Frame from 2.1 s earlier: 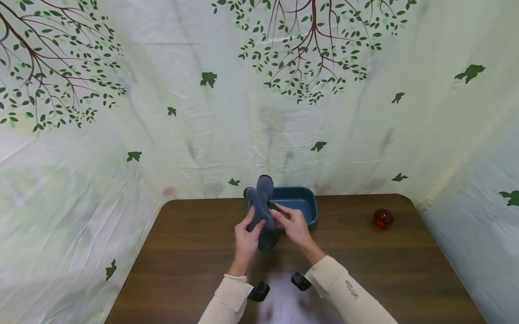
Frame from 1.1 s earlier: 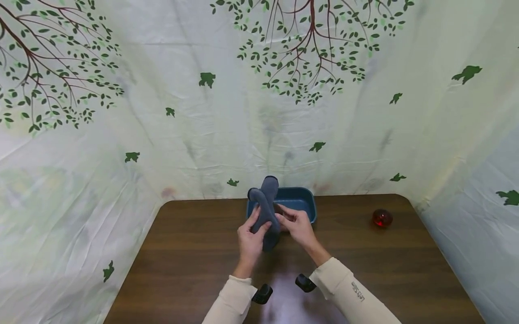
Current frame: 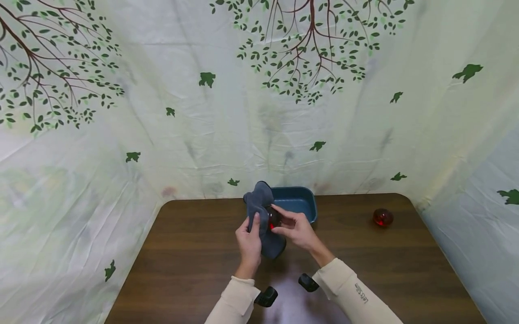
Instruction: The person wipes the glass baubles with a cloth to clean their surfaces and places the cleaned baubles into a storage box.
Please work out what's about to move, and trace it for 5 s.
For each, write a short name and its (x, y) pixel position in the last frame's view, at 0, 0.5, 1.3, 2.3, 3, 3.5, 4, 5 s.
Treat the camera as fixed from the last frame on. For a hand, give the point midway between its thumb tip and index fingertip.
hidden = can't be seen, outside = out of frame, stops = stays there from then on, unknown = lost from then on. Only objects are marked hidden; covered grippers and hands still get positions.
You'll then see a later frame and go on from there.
blue-gray cloth: (263, 217) (265, 205) (267, 212) (266, 213) (267, 213) (265, 222) (265, 215) (265, 221)
right hand: (264, 217) (268, 204) (269, 209) (268, 213) (268, 211) (264, 221) stops

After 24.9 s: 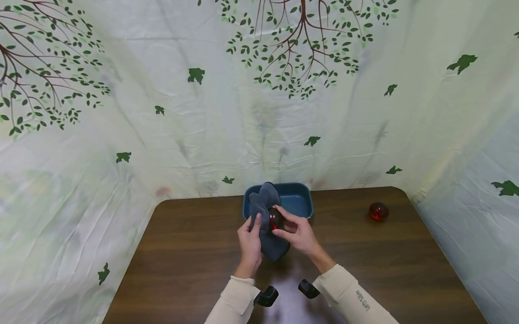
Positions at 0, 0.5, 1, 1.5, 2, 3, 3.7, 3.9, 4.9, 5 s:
blue-gray cloth: (265, 221) (266, 214) (267, 217) (270, 214) (256, 213) (248, 218) stops
red glass bauble: (276, 219) (277, 213) (278, 218) (281, 213) (283, 213) (288, 213) (259, 203) stops
left hand: (256, 212) (257, 211) (257, 213) (262, 214) (244, 210) (232, 213) stops
right hand: (267, 218) (268, 212) (268, 218) (271, 212) (280, 206) (282, 210) (284, 210) (285, 210) (350, 196) (360, 196)

